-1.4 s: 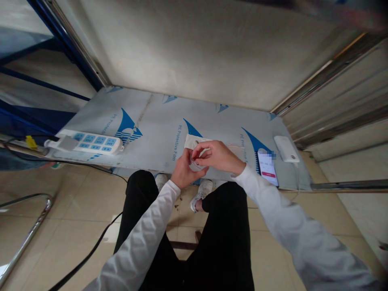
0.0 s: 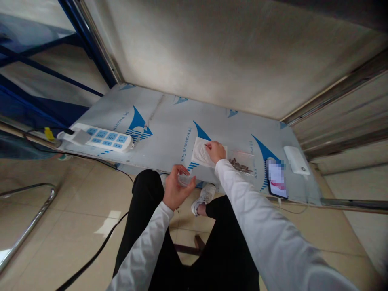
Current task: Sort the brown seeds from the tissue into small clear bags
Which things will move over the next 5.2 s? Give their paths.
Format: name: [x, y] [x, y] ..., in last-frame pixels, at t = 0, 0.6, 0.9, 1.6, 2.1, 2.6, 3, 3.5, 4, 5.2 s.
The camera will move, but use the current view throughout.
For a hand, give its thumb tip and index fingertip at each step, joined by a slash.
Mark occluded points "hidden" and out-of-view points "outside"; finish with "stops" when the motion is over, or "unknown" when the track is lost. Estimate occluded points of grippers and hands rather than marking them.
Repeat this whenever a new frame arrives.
small clear zip bag: [185, 179] [203, 188] [205, 207] [208, 211] [212, 212] [213, 216] [214, 219] [217, 217] [245, 159] hidden
bunch of clear seed bags: [241, 164] [241, 164] [241, 164] [241, 164] [241, 164] [241, 164] [241, 164] [241, 164] [241, 164] [257, 155]
left hand: [193, 177]/[186, 173] [212, 188]/[205, 178] [218, 209]/[207, 186] [204, 206]/[202, 203] [209, 209]/[207, 204] [215, 216]/[211, 210] [218, 218]/[215, 214] [214, 214]/[213, 217] [189, 196]/[190, 194] [188, 202]/[188, 201]
right hand: [206, 145]/[205, 146] [202, 188]/[206, 196] [216, 202]/[214, 203] [217, 212]/[212, 204] [222, 214]/[217, 209] [219, 217]/[215, 215] [222, 217]/[219, 221] [222, 217]/[221, 219] [247, 154]/[246, 153] [262, 148]/[261, 147]

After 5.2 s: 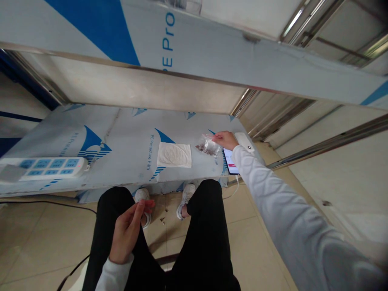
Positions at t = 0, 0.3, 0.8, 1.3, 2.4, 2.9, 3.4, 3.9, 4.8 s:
bunch of clear seed bags: [208, 145] [174, 144] [122, 158] [126, 157] stops
left hand: [147, 203]/[152, 204] [141, 203]/[147, 205] [114, 208]/[126, 211] [110, 208]/[116, 217] [131, 194]/[130, 195] [132, 195]/[130, 195] [132, 195]/[130, 195] [133, 194]/[132, 193] [130, 193]/[129, 193]
right hand: [212, 139]/[212, 139] [176, 141]/[177, 141] [129, 154]/[133, 149] [158, 163]/[161, 177] [189, 193]/[190, 189] [185, 194]/[186, 191] [183, 194]/[182, 191] [154, 164]/[153, 162] [136, 149]/[137, 150]

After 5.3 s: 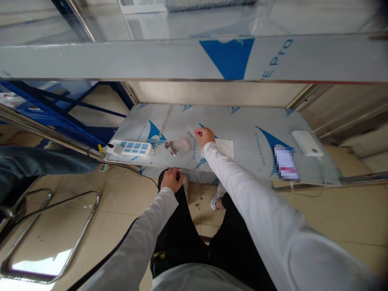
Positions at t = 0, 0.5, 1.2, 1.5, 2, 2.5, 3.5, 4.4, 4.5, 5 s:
small clear bag with few seeds: [192, 133] [210, 136] [215, 152] [218, 153] [222, 151] [225, 156] [221, 145] [217, 144] [217, 143] [226, 140]
left hand: [181, 173]/[181, 175] [199, 154]/[198, 155] [216, 147]/[215, 147] [220, 149]/[219, 150] [215, 151]/[214, 153] [219, 153]/[219, 155] [197, 154]/[199, 152] [192, 153]/[195, 154] [192, 153]/[195, 154] [188, 153]/[190, 151]
right hand: [195, 133]/[194, 134] [213, 137]/[212, 137] [216, 153]/[215, 146] [221, 150]/[217, 149] [227, 155]/[226, 148] [219, 162]/[223, 149] [226, 149]/[223, 142] [225, 146]/[221, 142] [224, 146]/[221, 143] [227, 145]/[229, 137]

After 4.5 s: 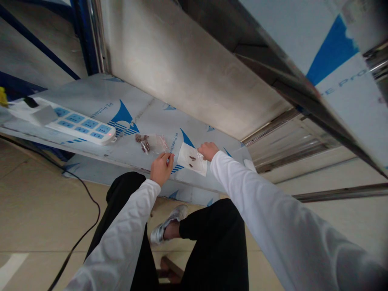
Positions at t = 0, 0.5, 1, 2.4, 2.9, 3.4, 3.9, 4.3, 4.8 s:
small clear bag with few seeds: [199, 152] [207, 152] [218, 163] stops
small clear bag of seeds: hidden hidden hidden [189, 143] [206, 166] [205, 176] [212, 173] [211, 168] [201, 169]
left hand: [173, 156]/[174, 158] [169, 154]/[170, 153] [155, 154]/[156, 148] [192, 148]/[186, 147] [207, 180]/[209, 175] [205, 172]/[202, 175] [177, 142]/[172, 143] [211, 161]/[205, 167] [201, 167]/[199, 167]
right hand: [204, 157]/[201, 153] [205, 157]/[208, 150] [216, 159]/[228, 155] [224, 195]/[218, 189] [213, 162]/[205, 165] [210, 175]/[206, 170] [221, 170]/[211, 170] [218, 168]/[207, 166] [201, 172]/[199, 162]

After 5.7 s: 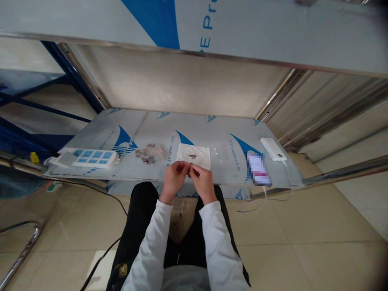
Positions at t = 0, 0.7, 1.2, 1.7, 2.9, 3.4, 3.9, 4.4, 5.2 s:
small clear bag of seeds: [190, 169] [190, 166] [188, 166] [194, 157] [188, 153] [208, 143] [220, 154] [227, 155] [226, 156]
left hand: [190, 165]/[190, 166] [186, 164]/[187, 162] [182, 163]/[185, 160] [170, 156]/[171, 158] [157, 168]/[159, 170] [153, 169]/[155, 171] [159, 169]/[160, 170] [150, 155]/[148, 150] [137, 150]/[137, 147]
right hand: [190, 168]/[185, 167] [189, 174]/[189, 154] [185, 172]/[189, 157] [191, 161]/[195, 151] [193, 151]/[192, 153] [207, 148]/[206, 138] [213, 156]/[219, 148] [224, 154]/[230, 148] [193, 149]/[193, 143]

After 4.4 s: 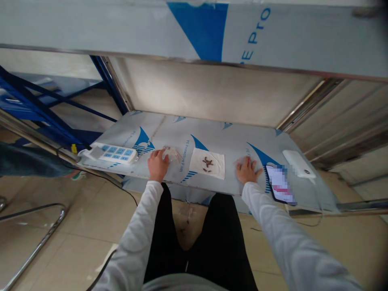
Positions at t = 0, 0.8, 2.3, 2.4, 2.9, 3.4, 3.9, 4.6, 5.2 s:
small clear bag of seeds: hidden [159, 152] [198, 175] [199, 177] [202, 176] [206, 179] [212, 162] [207, 157] [242, 158]
left hand: [167, 156]/[165, 151] [156, 150]/[156, 148] [201, 170]/[200, 171] [202, 172]/[201, 174] [197, 174]/[197, 178] [202, 174]/[202, 180] [183, 159]/[185, 169] [170, 167]/[172, 174] [167, 162]/[165, 157]
right hand: [240, 162]/[247, 157] [210, 155]/[210, 149] [199, 173]/[198, 170] [200, 175]/[197, 173] [207, 177]/[203, 161] [204, 189]/[203, 170] [205, 165]/[208, 158] [212, 161]/[206, 156] [235, 163]/[247, 150]

